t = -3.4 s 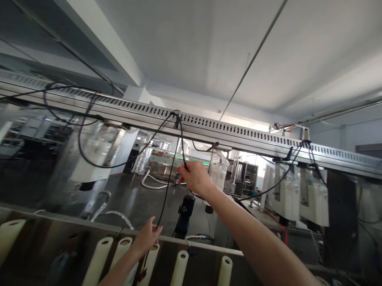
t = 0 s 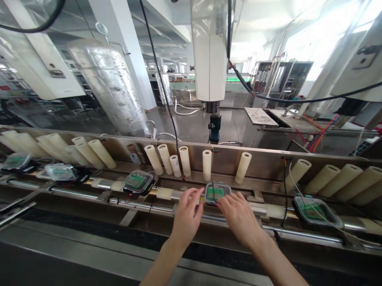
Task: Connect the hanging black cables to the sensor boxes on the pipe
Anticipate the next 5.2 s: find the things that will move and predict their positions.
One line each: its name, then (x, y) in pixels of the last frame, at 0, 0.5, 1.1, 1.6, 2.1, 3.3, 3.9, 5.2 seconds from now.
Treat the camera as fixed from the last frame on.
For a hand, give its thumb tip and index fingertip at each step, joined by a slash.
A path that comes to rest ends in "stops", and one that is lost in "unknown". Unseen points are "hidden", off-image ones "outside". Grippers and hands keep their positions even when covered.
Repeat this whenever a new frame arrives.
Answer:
long black cable with clip connector: (161, 83) (161, 83) (161, 83) (161, 83) (161, 83) (161, 83) (161, 83) (166, 111)
thin sensor box lead wire: (214, 193) (210, 197) (205, 202) (212, 200) (212, 200) (213, 199) (211, 204) (216, 196)

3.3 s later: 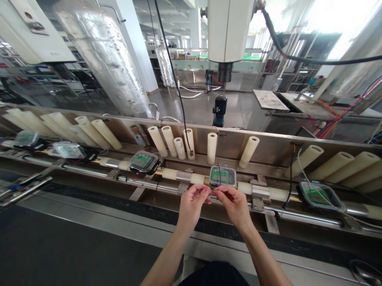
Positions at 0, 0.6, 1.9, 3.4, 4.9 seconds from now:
long black cable with clip connector: (174, 78) (174, 78) (170, 83) (180, 94) (177, 95)
left hand: (209, 189)/(209, 191) (212, 193)/(215, 185) (200, 164)/(201, 158) (211, 183)/(211, 182) (210, 189)/(212, 181)
right hand: (216, 193)/(215, 193) (215, 195)/(213, 200) (219, 188)/(219, 194) (219, 185)/(220, 193) (217, 194)/(218, 197)

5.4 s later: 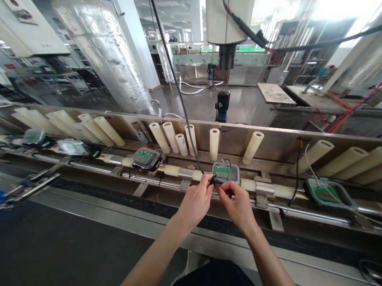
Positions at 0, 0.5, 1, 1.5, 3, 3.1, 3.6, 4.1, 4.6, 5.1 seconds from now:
long black cable with clip connector: (177, 86) (178, 88) (177, 81) (195, 86) (275, 88) stops
short black cable with clip connector: (297, 173) (297, 173) (297, 173) (297, 173) (299, 180) (300, 180) (298, 157) (286, 154) stops
thin sensor box lead wire: (229, 172) (229, 172) (230, 172) (235, 172) (252, 171) (249, 171) (256, 163) (263, 161) (265, 158) (265, 158)
left hand: (212, 186)/(215, 179) (212, 186)/(215, 179) (211, 191)/(209, 177) (217, 191)/(216, 190) unknown
right hand: (219, 189)/(220, 194) (218, 188)/(219, 192) (218, 187)/(219, 192) (220, 193)/(216, 188) (250, 178)/(237, 178) (247, 178)/(234, 178) (263, 169)/(253, 172) (270, 159)/(258, 162) (275, 155)/(265, 161) (276, 154)/(268, 161)

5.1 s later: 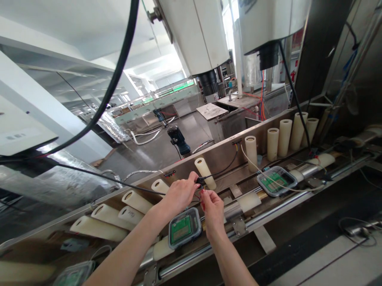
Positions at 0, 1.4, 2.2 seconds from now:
left hand: (197, 184)/(197, 183) (198, 189)/(202, 185) (199, 191)/(203, 186)

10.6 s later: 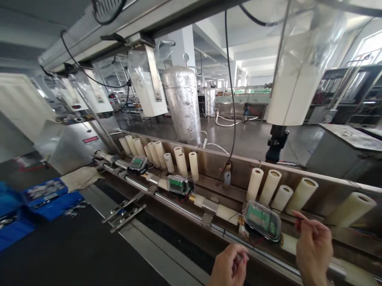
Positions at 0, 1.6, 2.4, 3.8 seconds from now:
thin sensor box lead wire: (249, 242) (259, 242) (272, 226) (268, 224)
left hand: (246, 259)/(249, 253) (250, 249)/(247, 257) (258, 239)/(254, 242) (253, 230)/(250, 236)
right hand: (301, 220)/(307, 224) (251, 265)/(249, 261) (259, 244)/(259, 248) (263, 233)/(260, 236)

